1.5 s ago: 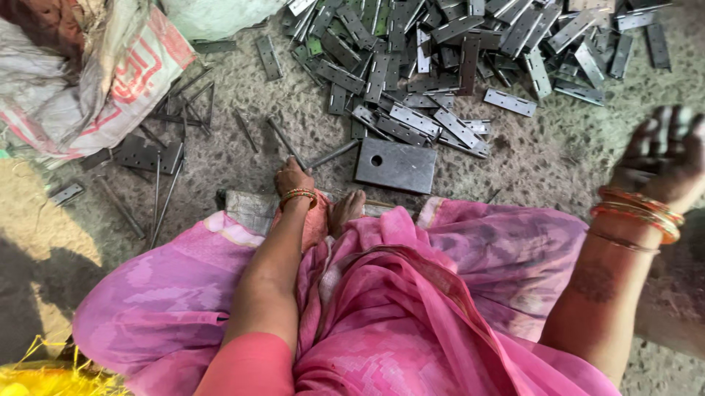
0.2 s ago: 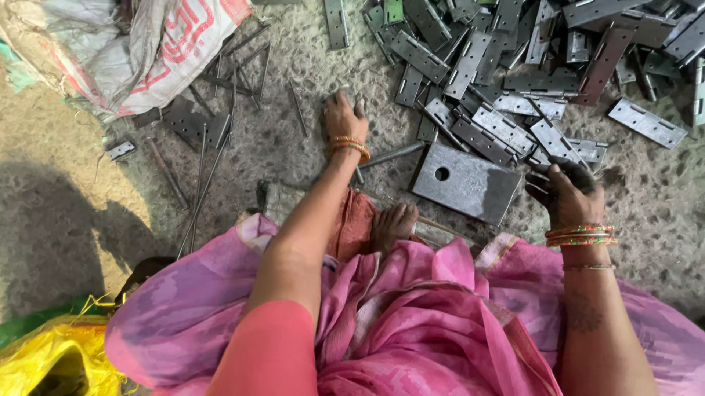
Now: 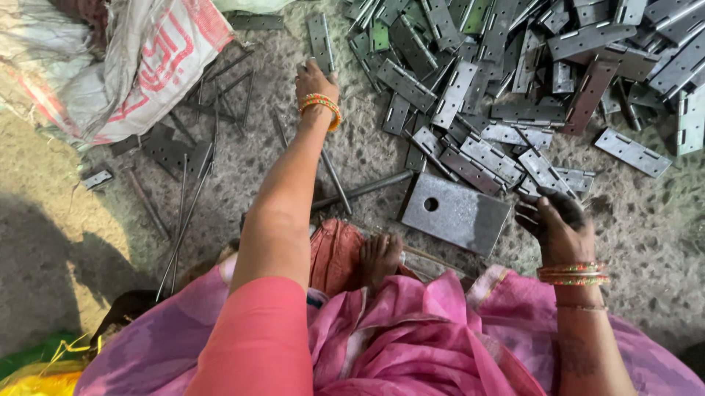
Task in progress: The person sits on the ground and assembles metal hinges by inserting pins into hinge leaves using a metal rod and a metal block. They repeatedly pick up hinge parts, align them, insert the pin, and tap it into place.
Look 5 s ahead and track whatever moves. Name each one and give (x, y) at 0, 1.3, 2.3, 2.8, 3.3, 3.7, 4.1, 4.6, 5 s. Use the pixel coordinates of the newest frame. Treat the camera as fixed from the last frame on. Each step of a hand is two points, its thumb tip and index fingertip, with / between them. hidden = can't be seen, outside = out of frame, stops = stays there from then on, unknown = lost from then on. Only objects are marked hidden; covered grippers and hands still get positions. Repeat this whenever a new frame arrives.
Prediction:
steel butt hinge: (321, 42) (397, 127) (465, 226) (457, 222) (449, 212) (472, 219) (456, 230) (495, 243) (488, 237)
left hand: (332, 75)/(311, 66) (398, 155)/(388, 138) (456, 226)/(453, 220) (431, 235)/(441, 219) (421, 234)/(424, 217) (447, 244)/(447, 229) (425, 249)/(435, 232) (478, 267)/(470, 247) (448, 252)/(453, 244)
right hand: (546, 201)/(540, 191) (527, 212)/(520, 200) (527, 209)/(522, 197) (519, 228)/(524, 219) (451, 296)/(448, 283) (469, 263)/(467, 253) (465, 256)/(468, 248) (500, 240)/(498, 235) (496, 247)/(496, 243)

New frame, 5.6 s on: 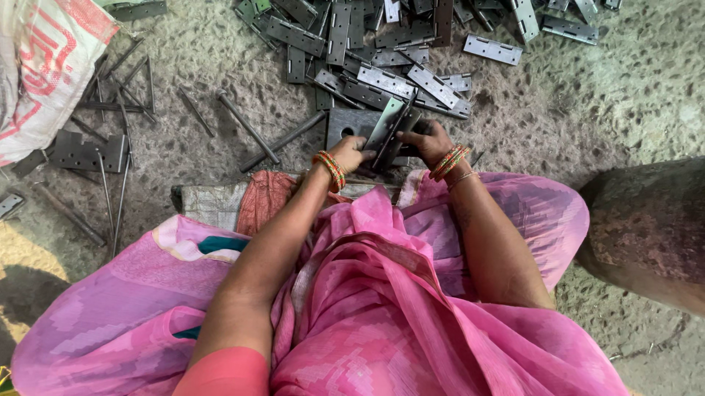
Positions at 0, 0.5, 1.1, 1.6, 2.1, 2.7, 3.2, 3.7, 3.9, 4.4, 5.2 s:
steel butt hinge: (391, 132) (421, 131) (389, 128) (389, 132) (390, 137) (409, 139) (408, 142) (398, 139) (397, 135) (400, 134) (402, 131)
long steel bolt used as a hammer: (249, 129) (249, 129) (249, 115) (250, 9) (356, 132) (367, 95) (351, 143) (323, 153) (327, 154) (344, 42) (400, 81)
left hand: (375, 153)/(375, 152) (376, 141)/(371, 135) (267, 141)/(257, 134) (291, 80)/(288, 72) (335, 154)/(325, 154) (342, 123)/(329, 121) (331, 158)/(320, 162) (310, 175)/(306, 170) (311, 176)/(308, 172) (343, 101)/(333, 83) (370, 129)/(367, 110)
right hand: (400, 135)/(398, 131) (418, 130)/(423, 121) (408, 135)/(408, 114) (439, 118)/(451, 108) (403, 148)/(426, 122) (417, 151)/(429, 147) (414, 155)/(430, 151) (405, 132)/(408, 118) (397, 128)/(401, 115) (396, 134)/(399, 125) (399, 130)/(401, 123)

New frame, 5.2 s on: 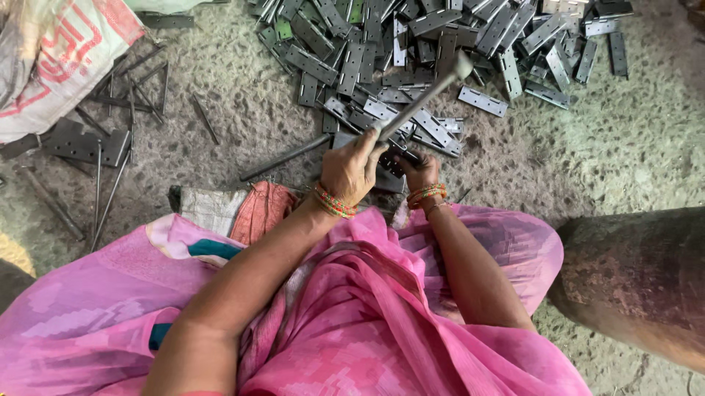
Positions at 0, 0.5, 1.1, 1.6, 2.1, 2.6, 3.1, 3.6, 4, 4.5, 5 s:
steel butt hinge: (399, 158) (402, 153) outside hidden hidden hidden hidden hidden hidden hidden hidden
long steel bolt used as a hammer: (414, 107) (335, 127) (258, 155) (265, 152) (242, 143) (248, 137) (275, 134) stops
steel butt hinge: (366, 121) (366, 121) (366, 121) (366, 121) (366, 121) (366, 121) (366, 121) (366, 121) (386, 145) (388, 136) (395, 124)
left hand: (379, 148)/(377, 131) (322, 148)/(319, 150) (255, 171)/(237, 181) (262, 167)/(243, 174) (236, 159)/(230, 160) (231, 159)/(227, 153) (342, 148)/(345, 137) (382, 140)/(390, 133) (382, 142)/(394, 132) (379, 137)/(389, 124) (396, 125)/(397, 111)
right hand: (395, 158)/(397, 152) (405, 156)/(407, 147) (701, 178)/outside outside (491, 148)/(487, 137) (489, 137)/(487, 131) (487, 132)/(488, 125) (476, 127)/(476, 120) (470, 128)/(470, 122) (467, 131)/(466, 123) (461, 135)/(459, 129)

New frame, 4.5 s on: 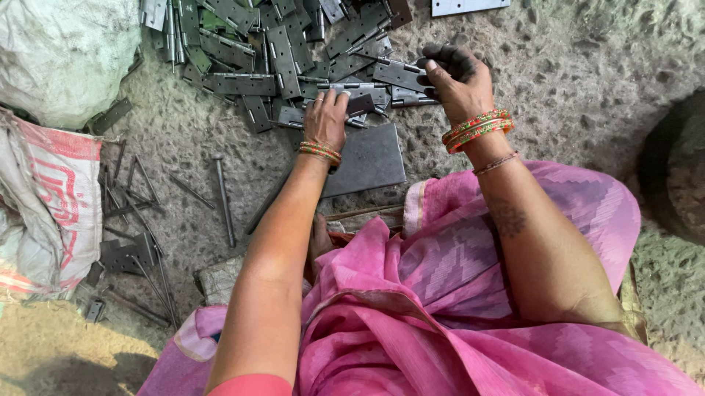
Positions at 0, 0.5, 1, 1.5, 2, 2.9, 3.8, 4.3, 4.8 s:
steel butt hinge: (355, 107) (348, 95) (296, 82) (354, 148) (370, 133) (383, 151) stops
steel butt hinge: (293, 118) (293, 118) (293, 118) (293, 118) (293, 118) (293, 118) (321, 122) (291, 129) (227, 111)
left hand: (343, 116)/(344, 96) (346, 101)/(340, 80) (301, 110)/(281, 86) (351, 172)/(346, 154) (373, 150)/(356, 134) (371, 163)/(367, 158) (305, 121)/(309, 103) (288, 151)/(280, 138) (262, 137)/(236, 129)
right hand: (430, 63)/(428, 49) (430, 68)/(427, 57) (429, 65)/(426, 54) (404, 89)/(404, 80) (369, 125)/(382, 113) (395, 143)/(402, 118) (402, 118)/(396, 108) stops

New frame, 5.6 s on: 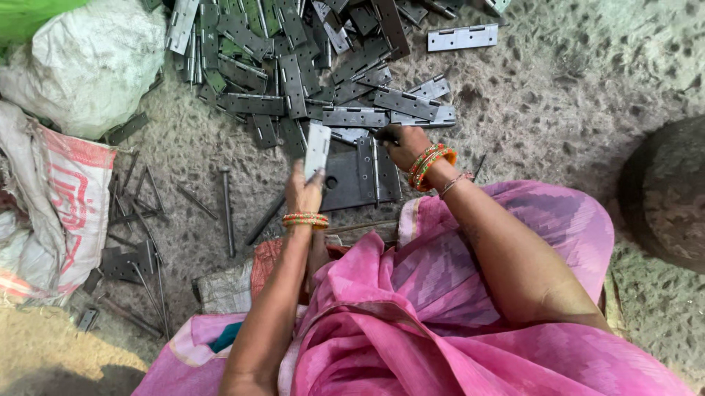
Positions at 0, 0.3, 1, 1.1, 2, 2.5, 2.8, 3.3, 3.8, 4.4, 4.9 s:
steel butt hinge: (316, 151) (302, 148) (317, 151) (320, 151) (353, 133) (369, 142) (313, 167) (173, 161) (300, 165) (263, 189) (305, 178)
left hand: (322, 169)/(305, 158) (312, 173)/(295, 162) (323, 169)/(308, 160) (324, 173)/(311, 162) (359, 167)/(345, 146) (366, 145)/(355, 144) (303, 157)/(302, 192) (159, 168)/(184, 191) (277, 161)/(282, 185) (249, 193)/(261, 224) (294, 175)/(310, 208)
right hand: (386, 141)/(378, 134) (386, 140)/(377, 134) (389, 133)/(380, 127) (390, 133)/(381, 126) (362, 134)/(375, 128) (367, 137)/(367, 133) (379, 135)/(365, 139) (570, 131)/(565, 99) (574, 281)/(582, 269) (498, 226)/(503, 218) (441, 180)/(445, 175)

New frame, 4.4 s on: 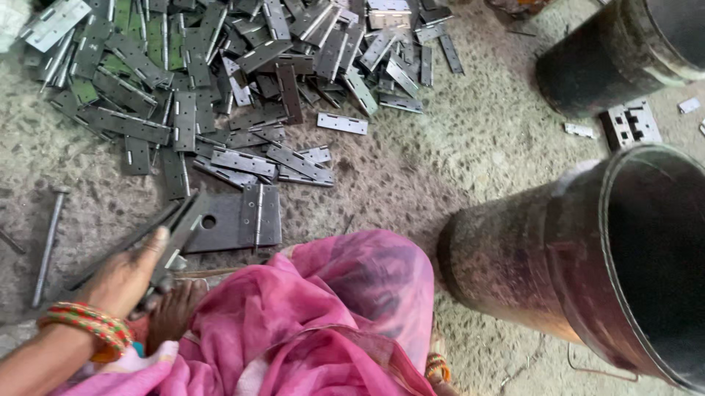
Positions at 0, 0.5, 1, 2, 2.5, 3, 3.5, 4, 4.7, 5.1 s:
long steel bolt used as a hammer: (49, 247) (49, 247) (49, 247) (49, 247) (49, 247) (111, 246) (104, 239) (114, 147) (132, 130) (197, 208)
steel butt hinge: (260, 215) (260, 215) (260, 215) (260, 215) (260, 215) (295, 220) (281, 198) (284, 209) stops
steel butt hinge: (176, 236) (196, 213) (207, 179) (129, 219) (162, 209) (157, 219) stops
left hand: (158, 240)/(151, 282) (206, 229)/(211, 268) (216, 174)/(219, 217) (153, 231)/(150, 253) (187, 239)/(167, 229) (135, 278)/(110, 266) (122, 260)/(118, 266) (160, 182)/(156, 172) (197, 167)/(193, 148) (243, 223)/(244, 202)
right hand: (381, 287)/(383, 280) (336, 249)/(338, 246) (405, 284)/(408, 284) (356, 287)/(355, 279) (331, 229)/(334, 220) (302, 223)/(328, 208) (304, 203)/(309, 197) (302, 213)/(303, 210) stops

